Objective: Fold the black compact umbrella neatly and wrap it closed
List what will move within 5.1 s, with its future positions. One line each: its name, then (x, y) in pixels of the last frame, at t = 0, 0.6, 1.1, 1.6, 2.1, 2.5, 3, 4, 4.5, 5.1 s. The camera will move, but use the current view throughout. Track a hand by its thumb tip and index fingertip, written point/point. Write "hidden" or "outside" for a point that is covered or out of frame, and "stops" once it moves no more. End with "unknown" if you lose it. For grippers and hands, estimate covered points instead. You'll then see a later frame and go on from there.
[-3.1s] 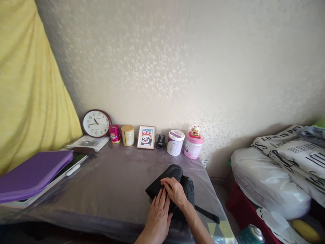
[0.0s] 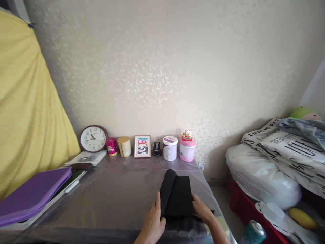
right hand: (187, 198)/(182, 195) (187, 188)/(188, 193) (170, 177)/(169, 176) (163, 180)/(165, 176) (161, 182)/(158, 181) (159, 188)/(155, 188) (164, 178)/(161, 181) (188, 193)/(187, 196) (177, 184)/(178, 188) (163, 178)/(164, 176)

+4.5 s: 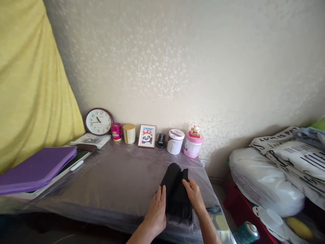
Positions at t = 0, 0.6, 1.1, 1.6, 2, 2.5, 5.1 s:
left hand: (159, 216)/(164, 187) (160, 217)/(163, 193) (160, 211)/(159, 193) (167, 201)/(170, 189) (165, 203)/(167, 188) (163, 206)/(166, 188) (162, 215)/(161, 188)
right hand: (183, 180)/(183, 184) (169, 171)/(168, 169) (166, 173)/(167, 171) (162, 178)/(159, 179) (165, 181)/(161, 180) (170, 168)/(166, 168) unknown

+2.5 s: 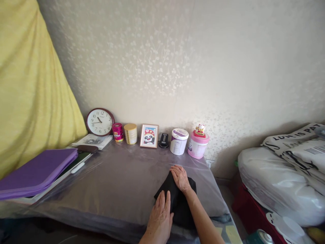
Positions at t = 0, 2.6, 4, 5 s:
left hand: (166, 214)/(169, 193) (164, 225)/(164, 194) (161, 226)/(162, 201) (162, 238)/(170, 201)

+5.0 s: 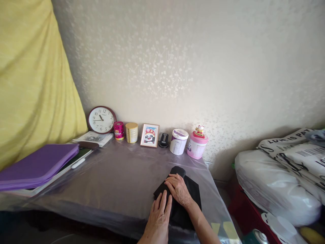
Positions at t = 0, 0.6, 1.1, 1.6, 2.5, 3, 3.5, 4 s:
left hand: (162, 231)/(170, 197) (160, 230)/(171, 197) (158, 228)/(168, 196) (158, 228)/(167, 196) (159, 229)/(166, 200) (159, 222)/(165, 193) (158, 223)/(163, 198) (159, 223)/(162, 198)
right hand: (168, 182)/(164, 185) (181, 168)/(179, 168) (201, 192)/(198, 193) (195, 191)/(194, 193) (173, 175)/(173, 173) (168, 178)/(167, 177) (166, 189)/(160, 188) (169, 176)/(165, 177)

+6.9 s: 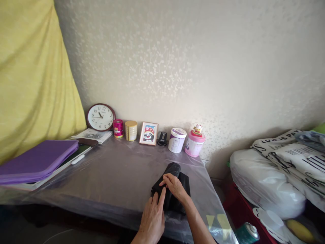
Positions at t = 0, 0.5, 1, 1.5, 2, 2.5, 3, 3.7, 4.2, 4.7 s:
left hand: (156, 212)/(163, 189) (158, 211)/(162, 188) (158, 210)/(161, 187) (159, 210)/(161, 187) (159, 210)/(161, 187) (158, 209)/(162, 184) (158, 209)/(163, 187) (158, 208)/(161, 186) (158, 212)/(167, 194) (163, 218)/(163, 214)
right hand: (164, 176)/(162, 178) (166, 180)/(161, 179) (179, 164)/(177, 163) (190, 181)/(187, 184) (175, 174)/(176, 170) (167, 174)/(169, 169) (169, 183)/(164, 179) (179, 164)/(178, 161) (172, 176)/(178, 175) (169, 176)/(179, 173)

